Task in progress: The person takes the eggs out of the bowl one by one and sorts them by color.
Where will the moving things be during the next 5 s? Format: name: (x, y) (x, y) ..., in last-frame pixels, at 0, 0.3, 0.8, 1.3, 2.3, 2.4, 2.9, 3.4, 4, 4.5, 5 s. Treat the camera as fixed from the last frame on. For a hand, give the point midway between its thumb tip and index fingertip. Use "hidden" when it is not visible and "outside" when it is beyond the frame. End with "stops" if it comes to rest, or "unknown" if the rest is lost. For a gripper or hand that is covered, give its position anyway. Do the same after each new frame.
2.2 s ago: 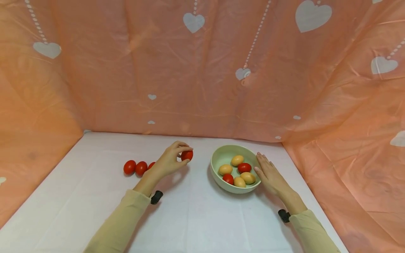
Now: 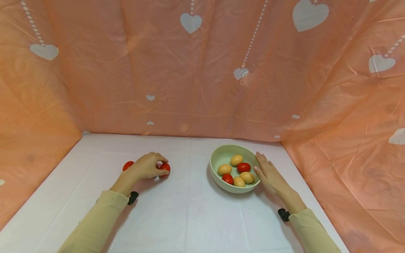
red egg: (244, 167) (244, 167) (244, 167) (244, 167) (244, 167) (244, 167) (245, 168) (243, 167) (242, 167) (240, 163) (229, 157)
left hand: (165, 168) (167, 166) (181, 161) (205, 160) (240, 163) (241, 164) (243, 169) (242, 169) (241, 169) (239, 165) (228, 159)

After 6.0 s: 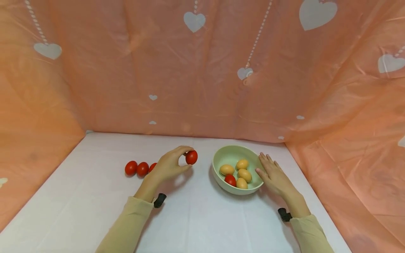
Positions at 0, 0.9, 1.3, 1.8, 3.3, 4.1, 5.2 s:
red egg: (191, 157) (180, 167) (179, 169) (179, 170) (185, 170) stops
left hand: (189, 158) (180, 168) (179, 171) (178, 171) (185, 164) (214, 160) (235, 180)

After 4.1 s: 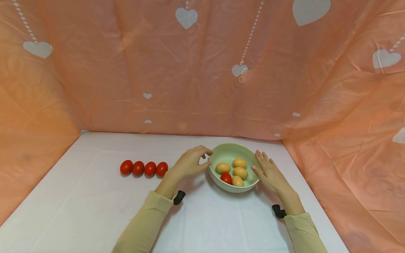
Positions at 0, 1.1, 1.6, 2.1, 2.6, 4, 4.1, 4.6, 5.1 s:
red egg: (226, 179) (229, 178) (230, 175) (231, 171) (229, 163) (195, 163) (195, 165) (193, 168) (193, 168)
left hand: (209, 159) (231, 178) (232, 178) (233, 175) (231, 164) (196, 163) (195, 164) (194, 168) (193, 168)

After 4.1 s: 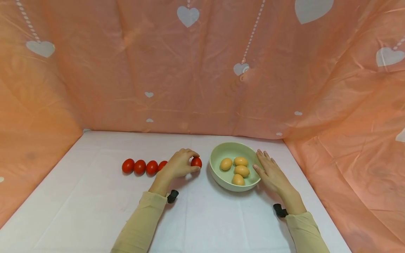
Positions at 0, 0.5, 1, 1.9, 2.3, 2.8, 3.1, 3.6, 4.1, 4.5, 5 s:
red egg: (196, 164) (195, 167) (195, 167) (203, 172) stops
left hand: (197, 163) (195, 167) (195, 167) (197, 164) (204, 158) (222, 157) (228, 159) (228, 163) (227, 166) (228, 166) (229, 162)

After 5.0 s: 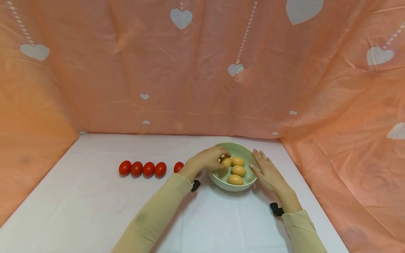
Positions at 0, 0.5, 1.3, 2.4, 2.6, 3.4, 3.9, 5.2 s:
yellow egg: (226, 162) (222, 157) (187, 154) (128, 172) (121, 178) (114, 190) (114, 190) hidden
left hand: (226, 162) (222, 157) (187, 154) (126, 174) (120, 179) (115, 192) (114, 192) (144, 168)

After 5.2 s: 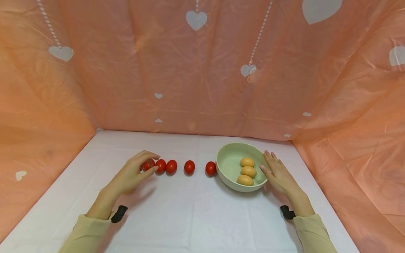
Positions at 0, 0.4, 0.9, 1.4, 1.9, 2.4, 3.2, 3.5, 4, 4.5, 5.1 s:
yellow egg: (247, 162) (247, 162) (247, 162) (247, 162) (247, 162) (250, 163) (247, 163) (247, 162) (247, 159) (242, 157) (226, 155)
left hand: (156, 164) (183, 161) (214, 158) (236, 158) (247, 161) (249, 163) (247, 164) (247, 162) (248, 159) (242, 157) (226, 156)

